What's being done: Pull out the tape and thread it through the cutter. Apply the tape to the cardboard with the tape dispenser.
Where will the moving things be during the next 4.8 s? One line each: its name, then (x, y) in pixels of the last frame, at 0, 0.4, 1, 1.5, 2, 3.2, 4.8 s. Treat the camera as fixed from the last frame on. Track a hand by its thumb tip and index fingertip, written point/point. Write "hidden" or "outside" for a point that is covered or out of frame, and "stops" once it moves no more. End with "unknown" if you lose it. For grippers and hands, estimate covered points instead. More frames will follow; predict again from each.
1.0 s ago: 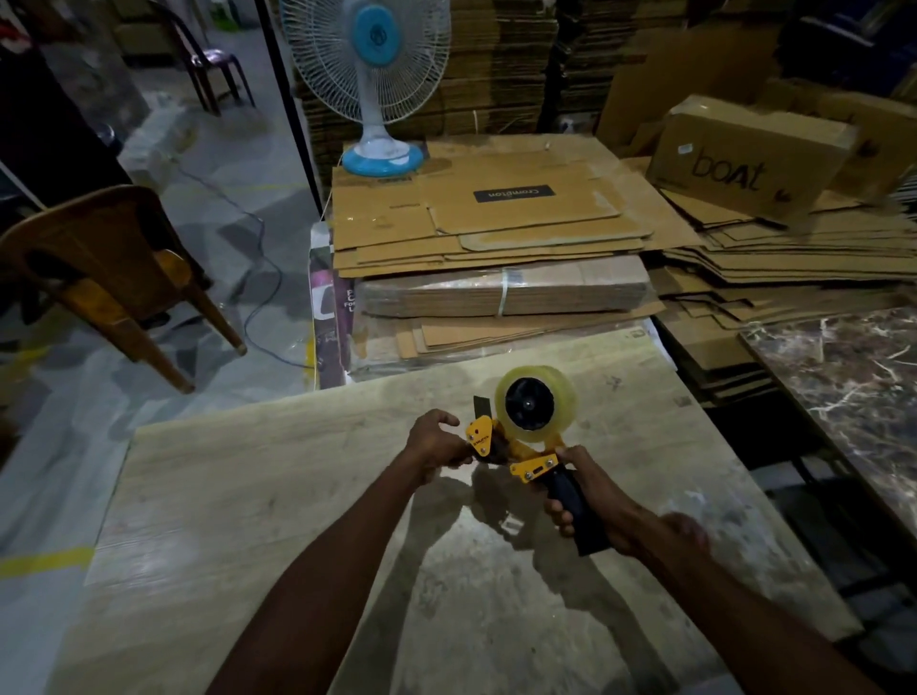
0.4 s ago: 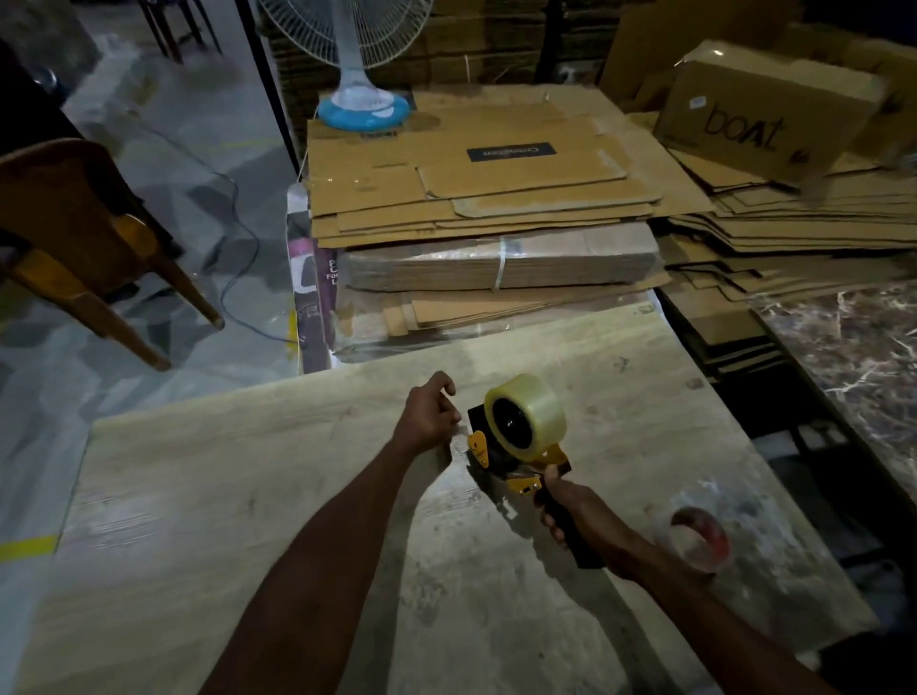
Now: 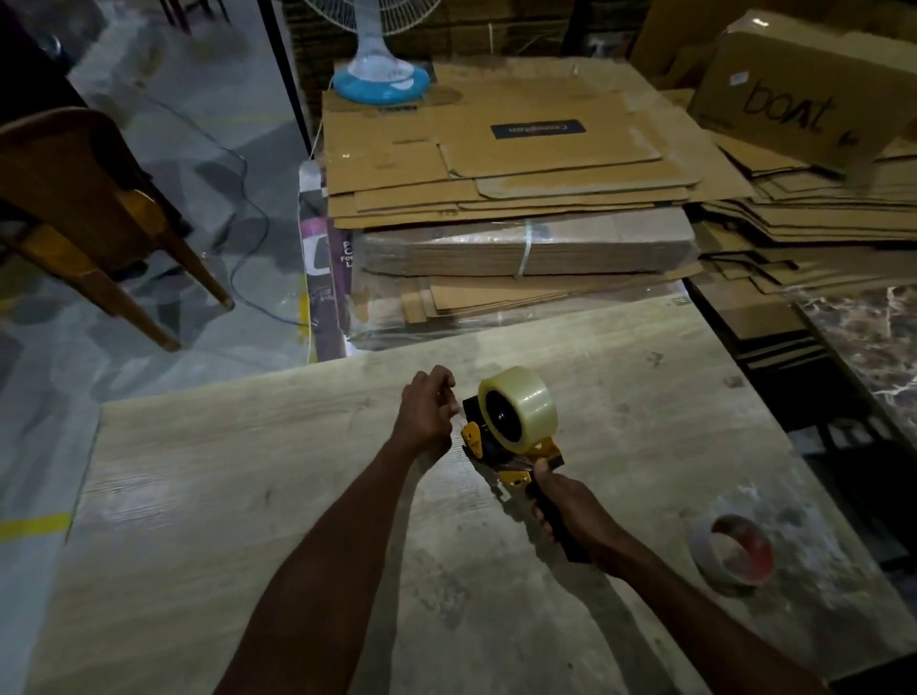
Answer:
yellow and black tape dispenser with clear tape roll: (516, 444) (515, 444) (528, 443) (496, 449) (514, 471) (487, 455) (511, 489)
left hand: (447, 413)/(450, 389) (453, 420)/(460, 410) (444, 450)/(454, 410) (440, 501)/(461, 408) stops
right hand: (535, 460)/(527, 504) (537, 458)/(534, 503) (548, 448)/(532, 497) (513, 459)/(525, 505) (532, 479)/(543, 529) (494, 449)/(501, 484) (533, 500)/(545, 526)

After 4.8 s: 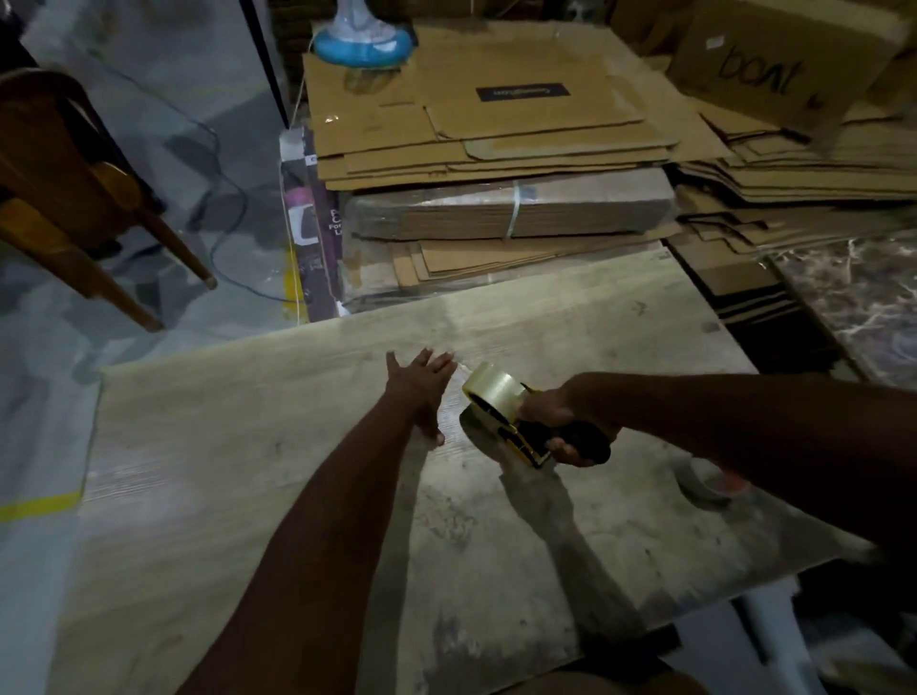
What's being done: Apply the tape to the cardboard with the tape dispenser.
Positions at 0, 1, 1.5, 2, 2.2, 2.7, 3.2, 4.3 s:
yellow and black tape dispenser with clear tape roll: (513, 416) (517, 410) (573, 411) (637, 412) (621, 387) (595, 413) (622, 372) (591, 381)
left hand: (442, 445)/(453, 355) (440, 445)/(458, 361) (440, 439)/(457, 362) (444, 432)/(449, 385) (447, 439)/(442, 383) (449, 445)/(437, 382) (469, 459)/(454, 383) (471, 457)/(451, 388)
right hand: (533, 426)/(546, 443) (523, 407)/(536, 415) unknown

